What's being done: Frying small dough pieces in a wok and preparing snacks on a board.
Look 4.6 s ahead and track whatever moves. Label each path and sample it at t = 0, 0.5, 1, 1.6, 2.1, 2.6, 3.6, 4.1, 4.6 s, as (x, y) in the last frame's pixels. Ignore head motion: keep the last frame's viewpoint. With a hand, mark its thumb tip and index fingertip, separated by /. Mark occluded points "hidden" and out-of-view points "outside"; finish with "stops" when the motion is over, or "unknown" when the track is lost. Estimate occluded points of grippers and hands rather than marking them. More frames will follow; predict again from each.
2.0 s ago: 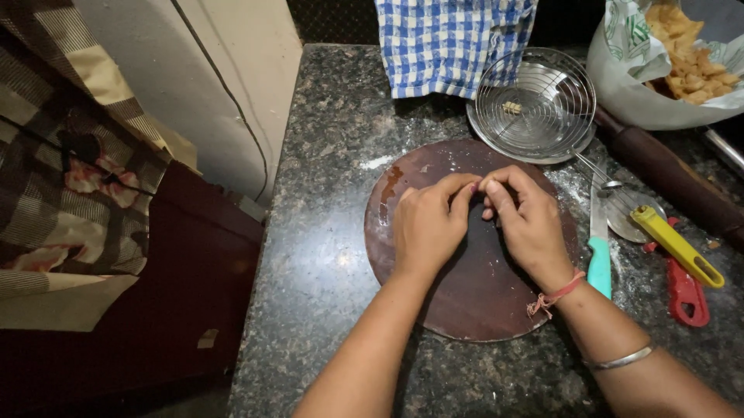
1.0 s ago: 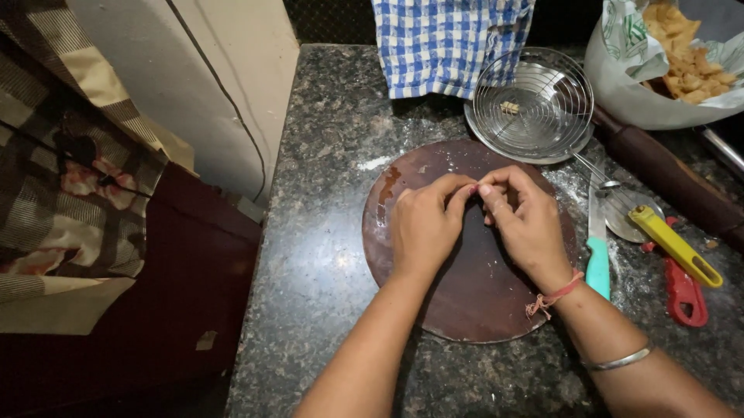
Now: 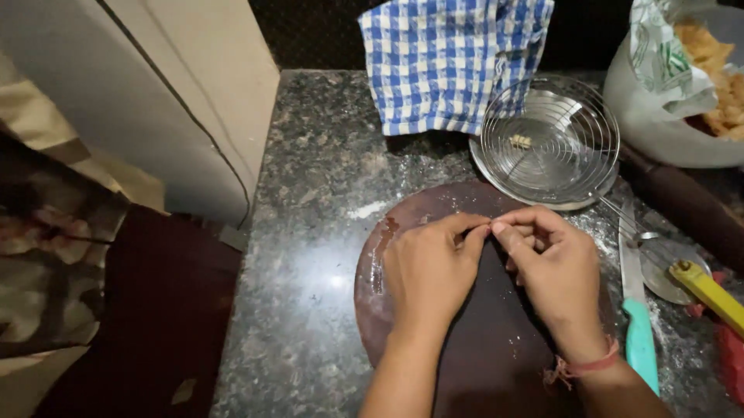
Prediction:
right hand: (500, 228)/(499, 225) (493, 224)/(493, 222) (497, 230)/(497, 226) (495, 228)/(496, 229) (496, 232)/(497, 229) (492, 239)/(494, 230) (516, 226)/(508, 237) stops

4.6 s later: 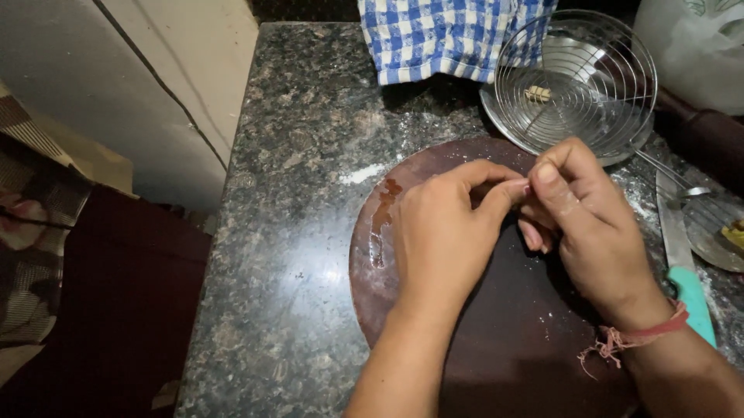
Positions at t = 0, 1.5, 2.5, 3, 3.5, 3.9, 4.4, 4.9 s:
left hand: (522, 180)/(511, 177) (507, 169)/(504, 171) (505, 169)/(504, 168) (496, 165)/(496, 161) (501, 162)/(506, 157) (500, 165)/(499, 158) (501, 160)/(506, 151) (502, 157)/(505, 154)
right hand: (548, 169)/(539, 184) (525, 176)/(523, 164) (519, 181)/(525, 169) (512, 189)/(510, 164) (517, 189)/(522, 162) (515, 189)/(514, 163) (519, 185)/(523, 161) (521, 184)/(522, 166)

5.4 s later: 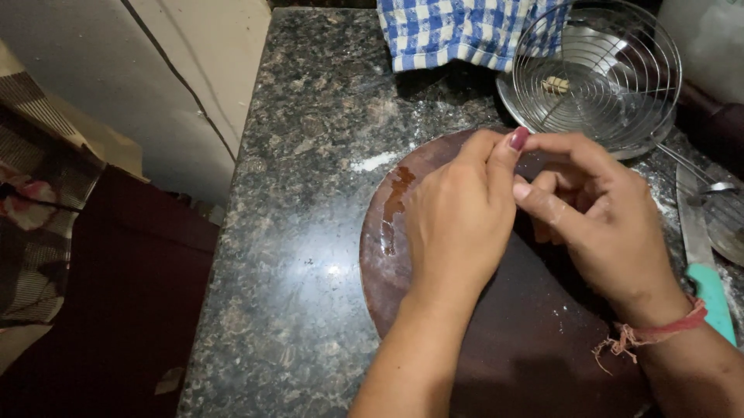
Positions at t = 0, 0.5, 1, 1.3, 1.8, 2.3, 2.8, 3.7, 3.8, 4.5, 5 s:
left hand: (514, 138)/(514, 150) (512, 147)/(513, 149) (524, 162)/(524, 147) (526, 157)/(523, 157) (541, 167)/(522, 163) (544, 171)/(523, 169) (519, 151)/(515, 151) (582, 180)/(520, 97) (576, 176)/(520, 102) (536, 156)/(522, 105) (496, 116)/(522, 101)
right hand: (519, 192)/(522, 151) (522, 191)/(522, 161) (533, 174)/(536, 161) (543, 168)/(548, 163) (565, 159)/(562, 178) (568, 154)/(559, 181) (538, 175)/(530, 144) (517, 192)/(533, 108) (516, 193)/(532, 114) (535, 181)/(536, 119) (582, 142)/(542, 118)

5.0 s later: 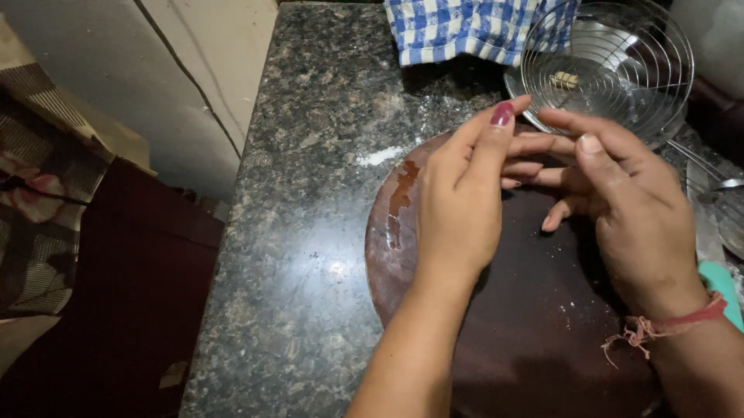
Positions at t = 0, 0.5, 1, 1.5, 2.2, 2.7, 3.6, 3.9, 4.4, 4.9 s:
left hand: (502, 112)/(528, 97) (529, 153)/(535, 138) (533, 159)/(531, 137) (537, 164)/(533, 139) (539, 157)/(534, 139) (542, 163)/(535, 158) (539, 165)/(537, 157) (541, 165)/(538, 156) (538, 159)/(540, 153) (525, 154)/(544, 148)
right hand: (588, 139)/(548, 114) (549, 161)/(531, 150) (547, 162)/(529, 150) (546, 164)/(528, 151) (557, 149)/(528, 154) (553, 154)/(530, 154) (553, 155)/(532, 152) (553, 156)/(532, 152) (556, 155)/(534, 151) (552, 158)/(531, 140)

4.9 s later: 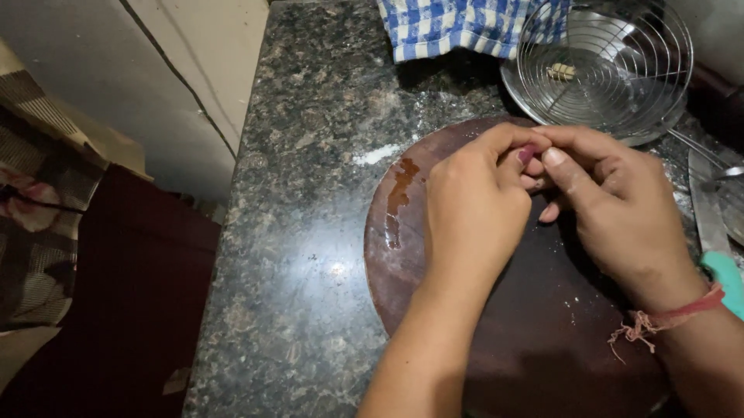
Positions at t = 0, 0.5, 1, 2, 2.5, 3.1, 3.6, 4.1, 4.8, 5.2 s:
left hand: (521, 150)/(540, 143) (526, 146)/(541, 140) (529, 146)/(541, 138) (528, 144)/(540, 136) (530, 143)/(541, 135) (528, 145)/(542, 137) (553, 149)/(546, 147) (551, 149)/(545, 148) (551, 136)/(552, 155) (552, 147)/(555, 154)
right hand: (549, 153)/(527, 136) (550, 155)/(528, 135) (554, 149)/(528, 139) (553, 149)/(528, 138) (554, 149)/(531, 136) (554, 150)/(532, 135) (559, 155)/(532, 137) (556, 156)/(534, 141) (567, 159)/(538, 150) (576, 164)/(535, 150)

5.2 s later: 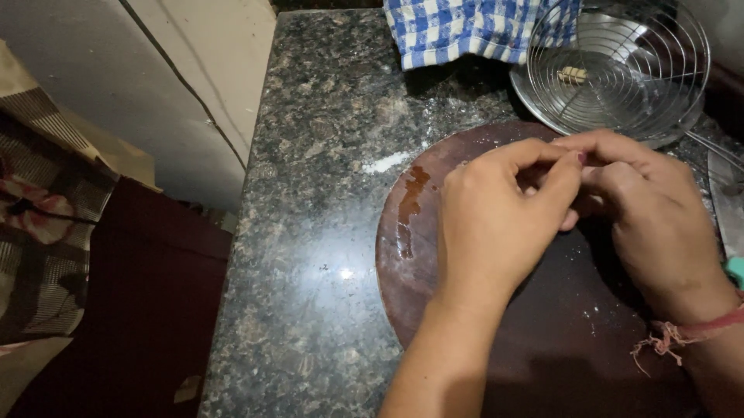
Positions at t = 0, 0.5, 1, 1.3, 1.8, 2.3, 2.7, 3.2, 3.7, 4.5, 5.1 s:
left hand: (572, 155)/(573, 161) (573, 155)/(573, 161) (575, 149)/(567, 157) (575, 131)/(569, 149) (577, 132)/(570, 150) (564, 147)/(540, 148) (567, 132)/(566, 151) (580, 132)/(568, 158) (571, 146)/(560, 165) (573, 155)/(562, 154) (589, 156)/(578, 147)
right hand: (593, 170)/(550, 155) (583, 168)/(548, 154) (595, 156)/(550, 152) (586, 148)/(555, 145) (585, 148)/(551, 147) (596, 144)/(549, 154) (588, 147)/(550, 151) (589, 145)/(547, 156) (566, 164)/(548, 153) (569, 176)/(549, 148) (575, 179)/(563, 172)

